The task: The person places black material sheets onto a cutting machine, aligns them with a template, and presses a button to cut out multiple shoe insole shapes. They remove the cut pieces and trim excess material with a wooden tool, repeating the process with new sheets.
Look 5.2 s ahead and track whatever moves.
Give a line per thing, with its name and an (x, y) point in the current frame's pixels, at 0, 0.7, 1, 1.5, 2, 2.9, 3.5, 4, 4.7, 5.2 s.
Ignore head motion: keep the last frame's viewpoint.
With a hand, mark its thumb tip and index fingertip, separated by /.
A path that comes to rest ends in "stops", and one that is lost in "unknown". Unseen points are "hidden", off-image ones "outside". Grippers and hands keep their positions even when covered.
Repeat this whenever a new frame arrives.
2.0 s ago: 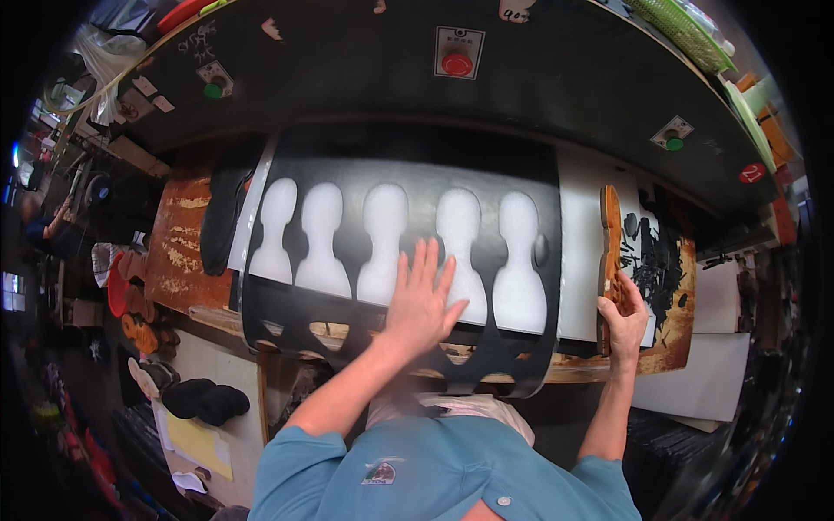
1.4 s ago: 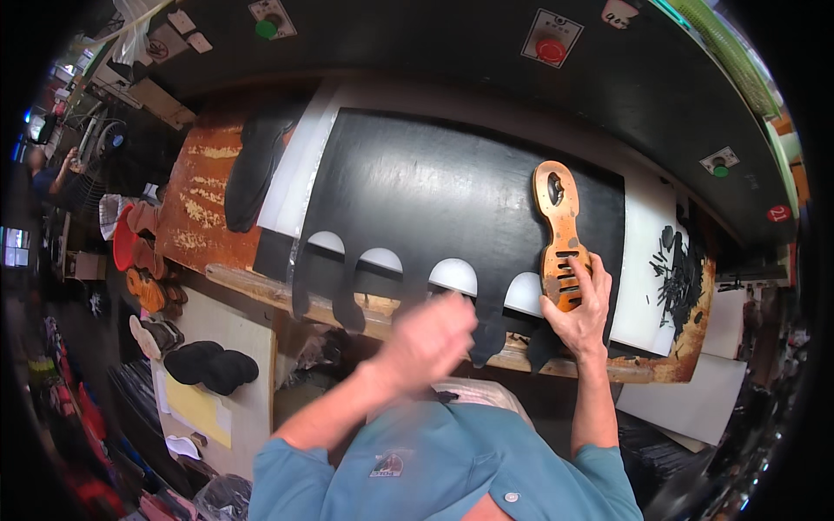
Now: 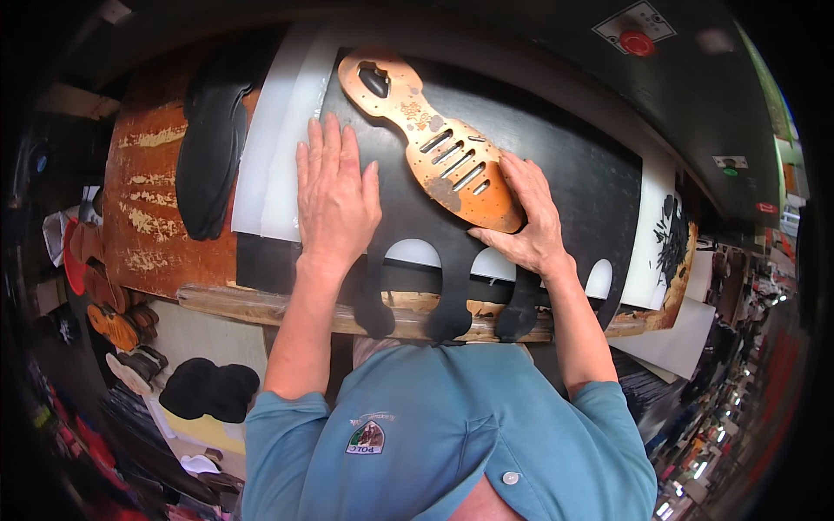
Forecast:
orange sole-shaped cutting die: (433, 143) (419, 152) (419, 152) hidden hidden (404, 221) (455, 294) (453, 332) (509, 306) (479, 288)
black cut insole: hidden hidden hidden hidden hidden hidden (453, 265) (444, 272) (192, 257) (192, 257)
sliding table with white cutting board: (450, 202) (465, 201) (471, 213) (490, 214) (461, 213) (423, 303) stops
left hand: (371, 167)/(346, 129) (423, 291)/(419, 302) (414, 272)/(406, 284) (431, 228)/(418, 235) (434, 228)/(418, 234) (364, 302)/(344, 278) (378, 341)/(346, 311) (402, 393)/(410, 371) (190, 330)/(169, 321) (396, 284)/(398, 256)
right hand: (474, 231)/(498, 161) (558, 217)/(569, 205) (721, 266)/(711, 255) (611, 259)/(610, 270) (589, 262)/(589, 267) (430, 318)/(442, 261) (471, 406)/(467, 324) (468, 416)/(461, 344) (502, 385)/(522, 334) (498, 350)/(509, 316)

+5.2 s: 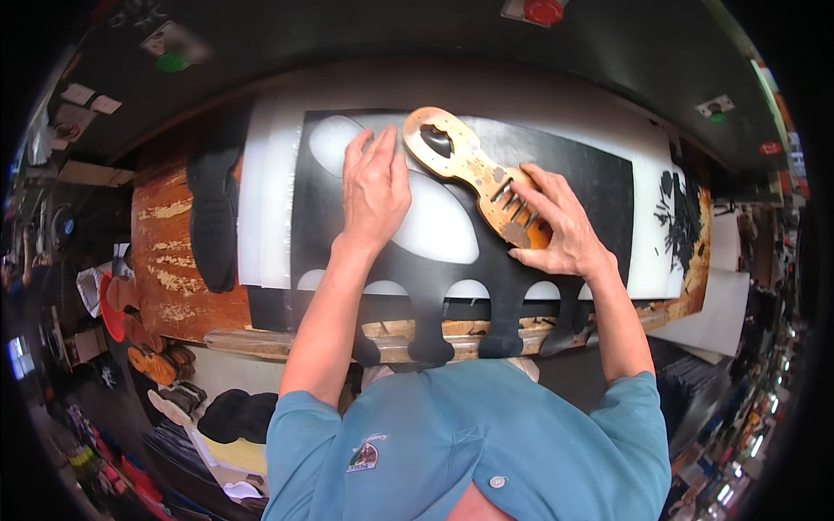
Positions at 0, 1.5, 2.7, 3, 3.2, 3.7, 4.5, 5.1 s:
orange sole-shaped cutting die: (482, 176) hidden (525, 248) (481, 267) (452, 274) (537, 327) (505, 396) (553, 349)
black cut insole: hidden hidden hidden hidden hidden (503, 380) (486, 394) (386, 376)
sliding table with white cutting board: (456, 221) (469, 225) (455, 221) (447, 278) stops
left hand: (392, 158)/(390, 130) (436, 289)/(437, 290) (480, 342)/(484, 329) (425, 317)/(422, 298) (389, 275)/(374, 245) (405, 311)/(392, 288) (504, 445)/(486, 394) (365, 396)/(360, 372)
right hand: (523, 249)/(518, 186) (725, 240)/(715, 234) (579, 307)/(581, 309) (507, 320)/(530, 269) (479, 332)/(474, 279) (555, 405)/(556, 336) (510, 443)/(513, 383) (537, 396)/(560, 360)

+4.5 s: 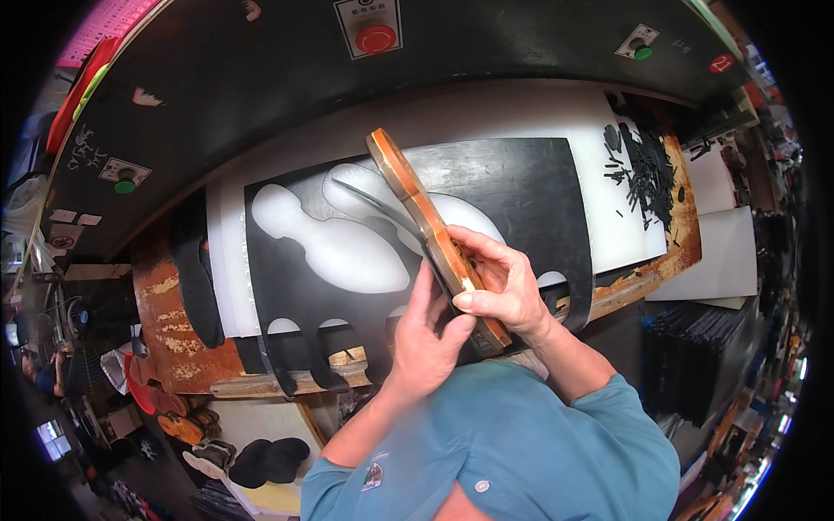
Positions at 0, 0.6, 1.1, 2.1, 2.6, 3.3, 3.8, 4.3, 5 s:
orange sole-shaped cutting die: (434, 234) (490, 196) (484, 196) (526, 202) (519, 209) (516, 183) (528, 190) (531, 196) (536, 198)
black material sheet: (410, 247) (410, 247) (410, 247) (410, 247) (440, 267) (431, 245) stops
black cut insole: (397, 221) (316, 255) (200, 267) (189, 288) stops
left hand: (460, 312)/(424, 256) (295, 288)/(291, 266) (187, 290)/(174, 283) (429, 187)/(438, 148) (424, 184)/(428, 148) (410, 170)/(418, 139) (405, 166)/(408, 138) (399, 168)/(399, 140) (389, 161)/(394, 132)
right hand: (462, 300)/(448, 230) (506, 269)/(510, 208) (501, 258)/(509, 202) (558, 264)/(578, 207) (574, 289)/(575, 294) (540, 243)/(578, 203) (566, 242)/(588, 209) (564, 248)/(578, 212) (557, 246)/(578, 215)

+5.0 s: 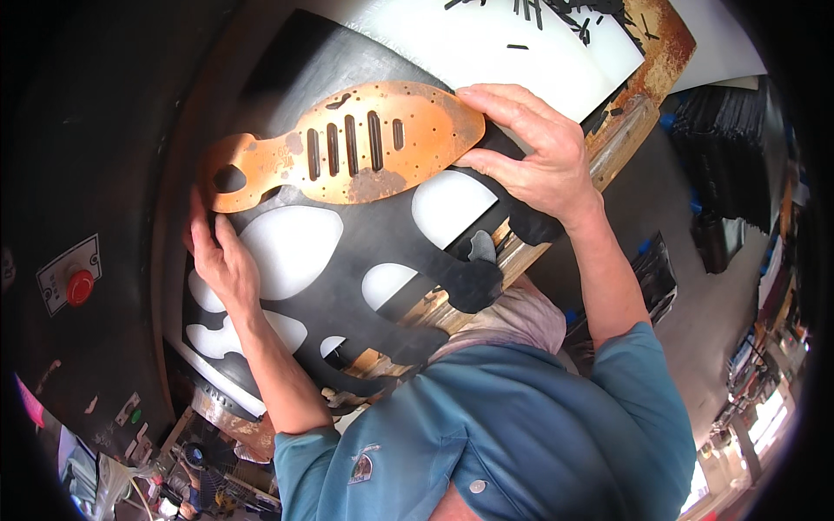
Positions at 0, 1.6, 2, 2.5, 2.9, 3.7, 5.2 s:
orange sole-shaped cutting die: (345, 150) (291, 184) (291, 184) (291, 184) (291, 184) (291, 184) (228, 113)
sliding table with white cutting board: (358, 195) (358, 195) (349, 213) (353, 224) (350, 225) (308, 229) (285, 230)
left hand: (217, 219)/(196, 189) (223, 242)/(211, 215) (399, 326)/(400, 326) (350, 306)/(345, 311) (333, 305)/(327, 311) (328, 316)/(318, 317) (271, 193)/(233, 176)
right hand: (465, 156)/(460, 95) (498, 125)/(475, 79) (478, 91)/(467, 66) unknown

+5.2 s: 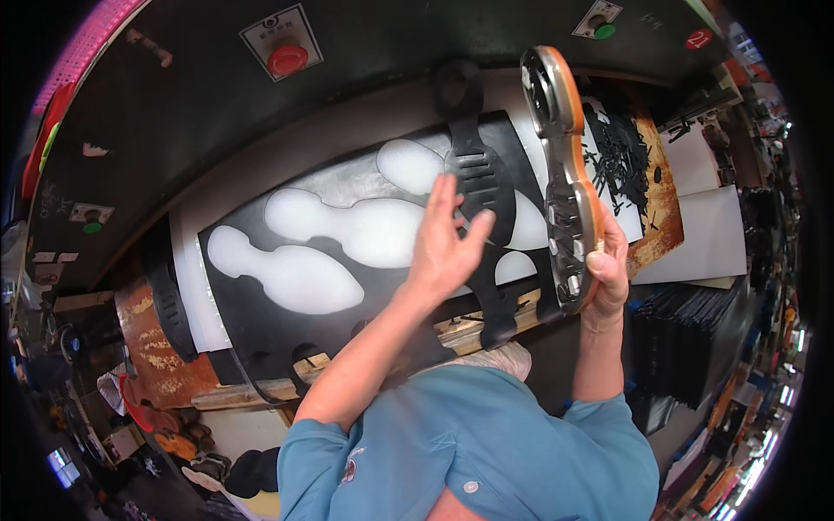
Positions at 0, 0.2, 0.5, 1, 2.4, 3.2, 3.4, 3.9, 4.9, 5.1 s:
orange sole-shaped cutting die: (563, 176) (559, 186) (547, 177) (552, 188) (551, 192) (582, 180) (682, 159) (593, 161) (539, 187) (539, 187)
left hand: (489, 214)/(442, 171) (462, 193)/(429, 165) (470, 172)/(444, 154) (489, 185)/(481, 188) (234, 248)/(227, 229) (351, 215)/(347, 187) (350, 216)/(346, 190) (351, 216)/(344, 191) (351, 209)/(343, 185) (351, 208)/(342, 186)
right hand: (594, 257)/(571, 188) (559, 240)/(570, 189) (532, 223)/(562, 183) (479, 225)/(496, 177) (587, 203)/(587, 189) (589, 250)/(582, 191) (721, 247)/(670, 167) (618, 188)/(587, 153) (589, 124)/(588, 108) (567, 119)/(567, 103)

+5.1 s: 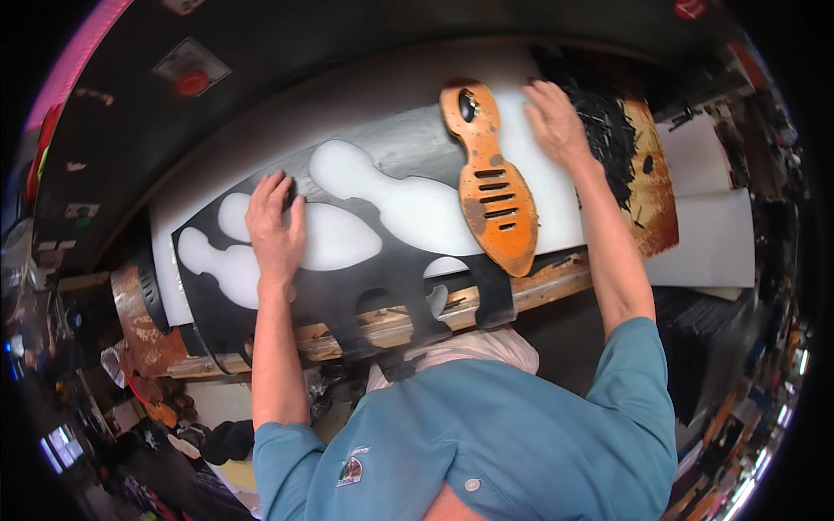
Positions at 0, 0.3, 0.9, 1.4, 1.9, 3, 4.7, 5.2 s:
orange sole-shaped cutting die: (489, 178) (489, 178) (535, 147) (544, 174) (544, 174) (544, 174) hidden hidden
black material sheet: (358, 237) (347, 241) (340, 275) (367, 266) (345, 264) (523, 384) (525, 445) (525, 445)
left hand: (297, 200)/(287, 180) (306, 196)/(281, 171) (318, 280)/(282, 256) (303, 305)/(275, 275) (299, 306)/(293, 305) (551, 403)/(553, 403) outside unknown
right hand: (536, 104)/(538, 86) (502, 191)/(522, 141) (549, 206)/(549, 156) (403, 270)/(414, 234) (419, 348)/(430, 346) (550, 509)/(560, 507) (473, 486)/(473, 482) (595, 457)/(595, 454)

